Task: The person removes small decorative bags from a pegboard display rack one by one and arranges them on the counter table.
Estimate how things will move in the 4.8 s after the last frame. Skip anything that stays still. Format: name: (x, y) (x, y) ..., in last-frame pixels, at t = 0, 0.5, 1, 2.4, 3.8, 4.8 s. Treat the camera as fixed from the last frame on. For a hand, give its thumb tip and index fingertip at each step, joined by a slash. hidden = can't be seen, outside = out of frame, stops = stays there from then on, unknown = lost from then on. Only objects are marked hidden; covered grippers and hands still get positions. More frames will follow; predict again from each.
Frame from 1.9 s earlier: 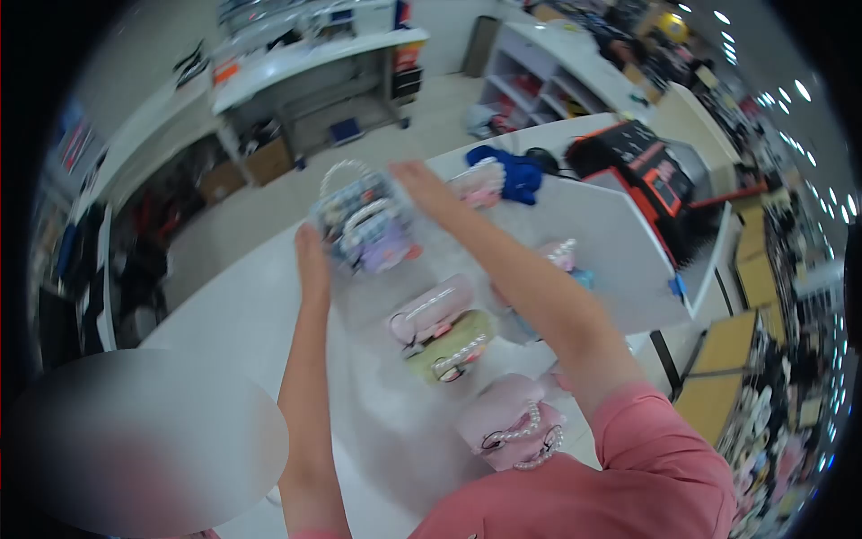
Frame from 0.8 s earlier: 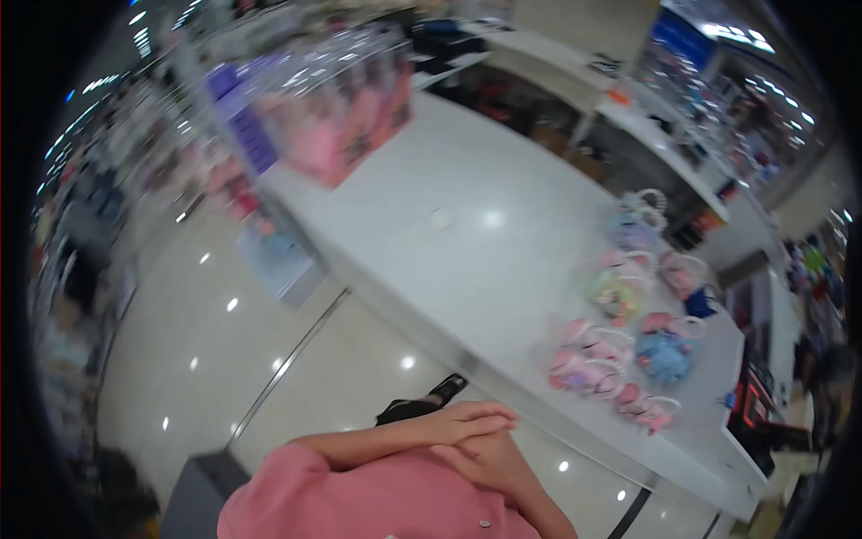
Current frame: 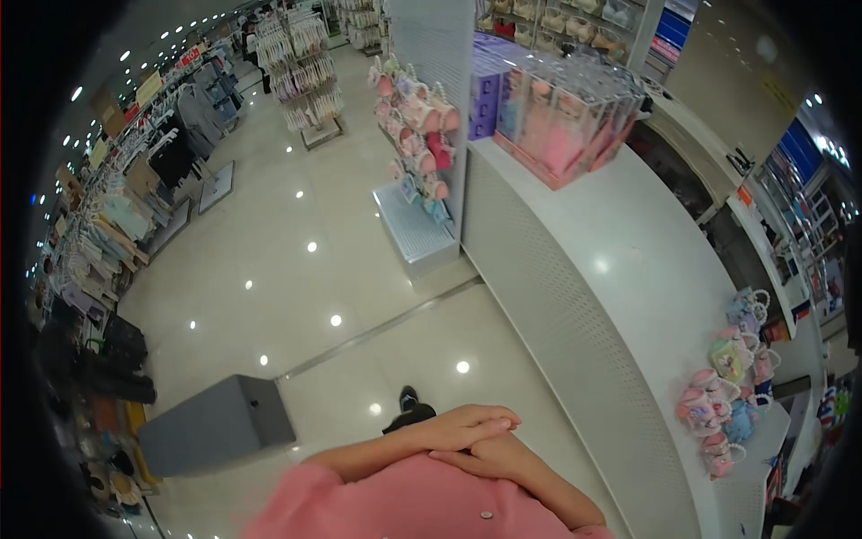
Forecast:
cream cylindrical bag with pink decorations and pearl handle: (422, 115) (422, 115) (422, 115) (418, 112) (490, 285) (669, 350)
left hand: (507, 426)/(514, 426) (346, 331)/(363, 326) (324, 234)/(334, 235) (406, 100)/(409, 99) (453, 271)/(493, 254) (654, 348)/(666, 324)
right hand: (437, 460)/(445, 443) (304, 367)/(313, 362) (301, 276)/(305, 279) (407, 110)/(421, 109) (488, 305)/(503, 311) (670, 369)/(682, 371)

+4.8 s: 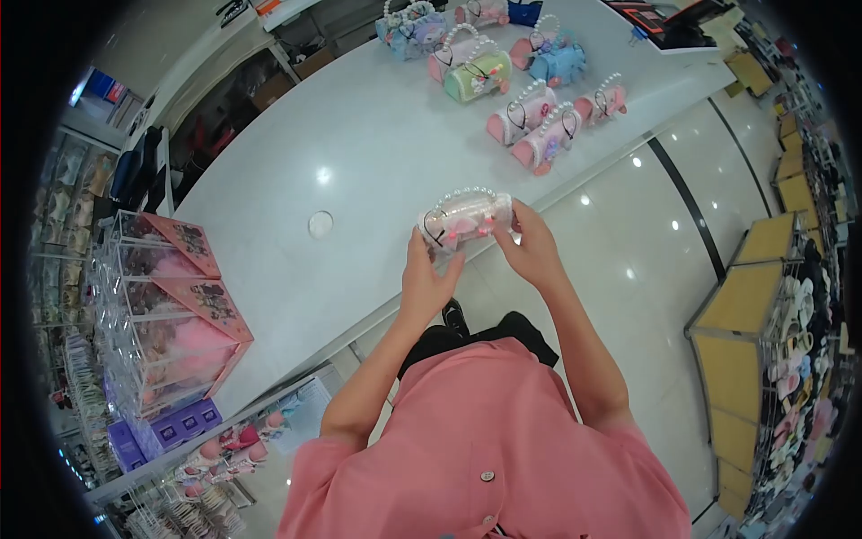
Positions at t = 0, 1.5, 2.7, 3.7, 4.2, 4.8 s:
cream cylindrical bag with pink decorations and pearl handle: (465, 220) (471, 180) (462, 186) stops
peach cylindrical bag with white bunny and pearl handle: (204, 452) (204, 452) (204, 452) (204, 452) (203, 454) (217, 492)
left hand: (463, 257)/(424, 221) (477, 205)/(431, 195) (441, 450)/(412, 459) (290, 511)/(285, 515) (203, 468)/(195, 467) (217, 505)/(209, 500)
right hand: (496, 227)/(500, 202) (501, 194)/(500, 161) (445, 486)/(449, 475) (241, 479)/(234, 468) (209, 465)/(208, 453) (225, 504)/(218, 491)

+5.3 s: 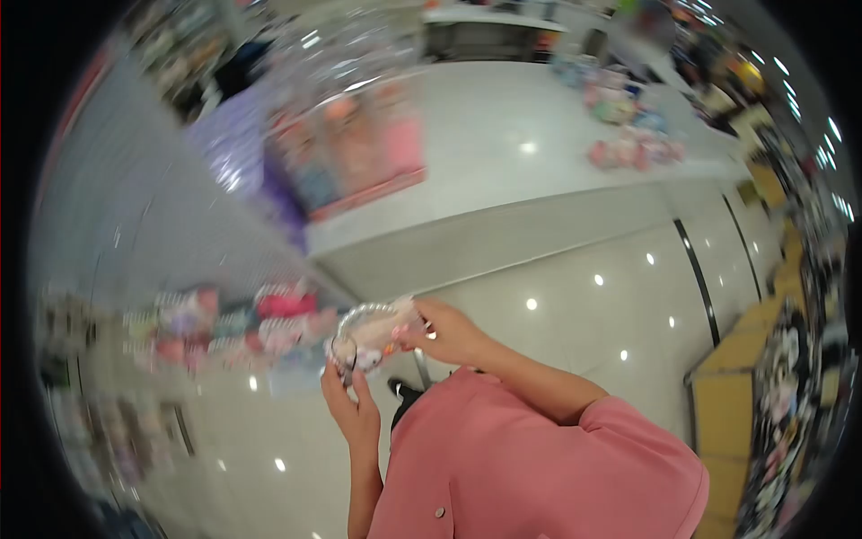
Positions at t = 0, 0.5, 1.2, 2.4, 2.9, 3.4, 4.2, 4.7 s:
peach cylindrical bag with white bunny and pearl handle: (377, 336) (600, 265) (625, 111) (593, 136) stops
left hand: (357, 373)/(335, 354) (587, 284)/(576, 256) (617, 117)/(603, 99) (594, 129)/(580, 129) (586, 132)/(572, 134) (582, 135)/(567, 136) (587, 207)/(570, 208) (562, 339)/(541, 346)
right hand: (401, 335)/(403, 318) (636, 269)/(633, 265) (652, 110)/(651, 111) (615, 128)/(606, 133) (614, 126)/(605, 131) (631, 133)/(628, 124) (644, 193)/(637, 187) (630, 314)/(616, 311)

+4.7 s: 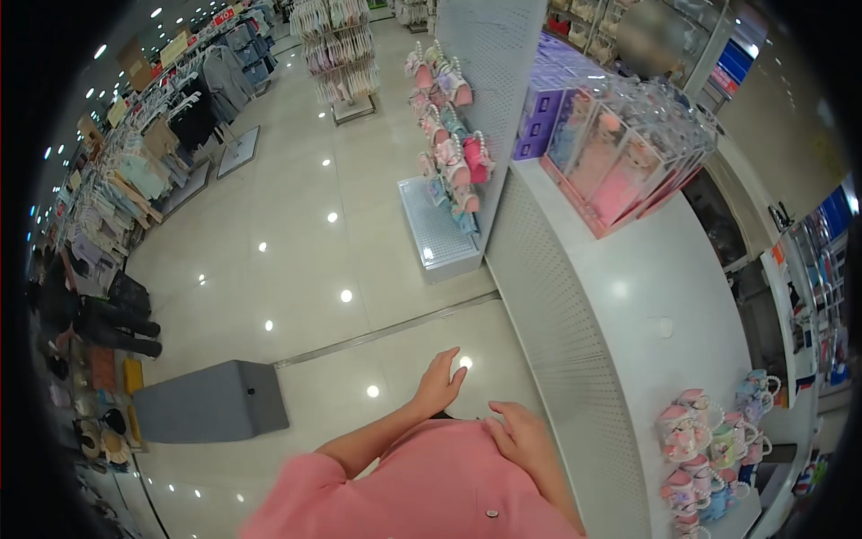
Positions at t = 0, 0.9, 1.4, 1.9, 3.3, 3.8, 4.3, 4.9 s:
pale pink cylindrical bag with purple decoration: (455, 86) (455, 86) (455, 86) (455, 85) (437, 193) (509, 313) (665, 369) (745, 376)
left hand: (464, 370)/(457, 349) (368, 238)/(359, 233) (397, 142)/(393, 136) (442, 73)/(442, 69) (415, 173)/(424, 169) (504, 273)/(515, 275) (654, 333)/(663, 334) (736, 355)/(739, 351)
right hand: (489, 422)/(493, 406) (363, 214)/(361, 207) (423, 130)/(428, 126) (448, 92)/(464, 94) (423, 202)/(450, 207) (488, 332)/(511, 346) (661, 390)/(678, 400) (753, 393)/(751, 392)

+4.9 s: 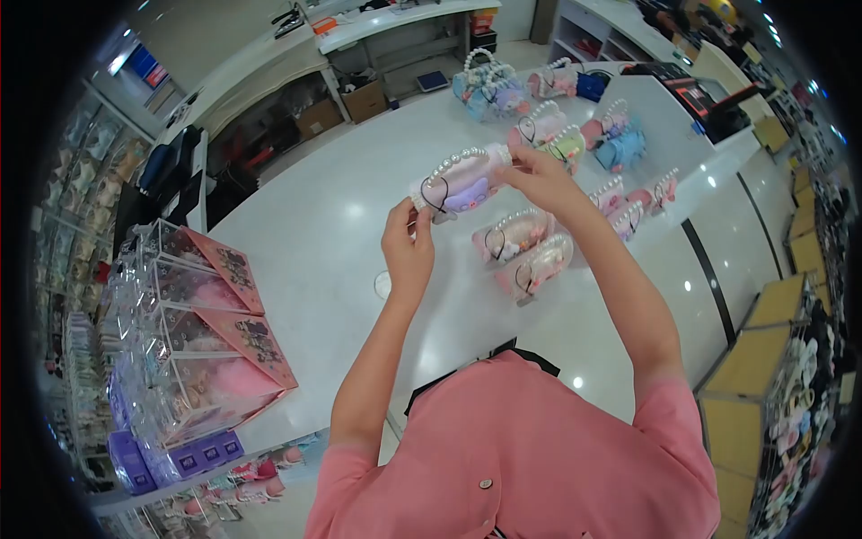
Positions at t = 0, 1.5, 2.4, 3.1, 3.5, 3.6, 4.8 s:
left hand: (426, 211)/(419, 198) (434, 305)/(426, 293) (467, 497)/(464, 490) outside outside outside outside
right hand: (496, 174)/(492, 166) (478, 397)/(490, 395) outside/(499, 531) outside outside outside outside

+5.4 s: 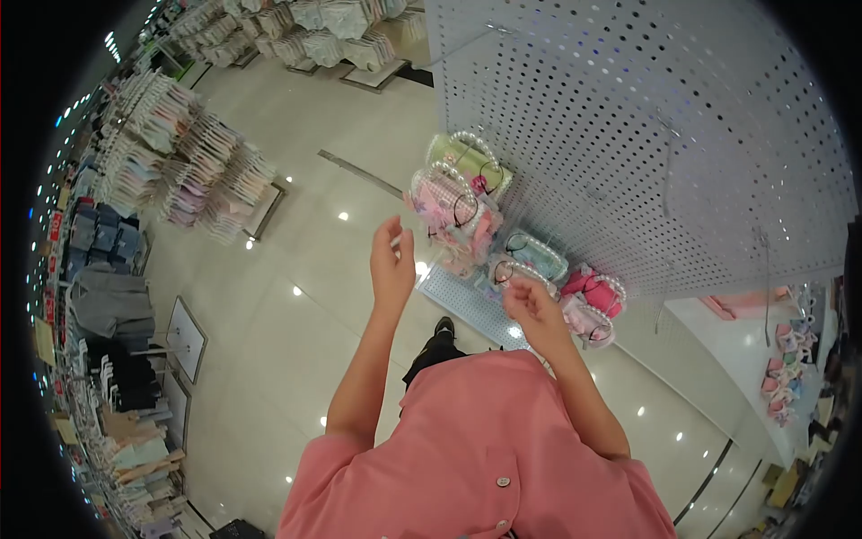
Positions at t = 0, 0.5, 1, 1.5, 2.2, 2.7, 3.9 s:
pink checkered bag with pearl handle: (443, 201) (452, 202) (450, 210) (439, 249) (584, 439) (649, 487) (783, 420)
left hand: (410, 232)/(398, 217) (421, 150)/(431, 157) (414, 169)/(426, 169) (410, 225)/(411, 212) (584, 427)/(579, 394) (657, 476)/(655, 452) (783, 412)/(782, 395)
right hand: (508, 301)/(511, 285) (487, 213)/(506, 196) (470, 222)/(492, 204) (449, 277)/(480, 242) (590, 477)/(619, 455) (654, 516)/(665, 507) (788, 436)/(797, 430)

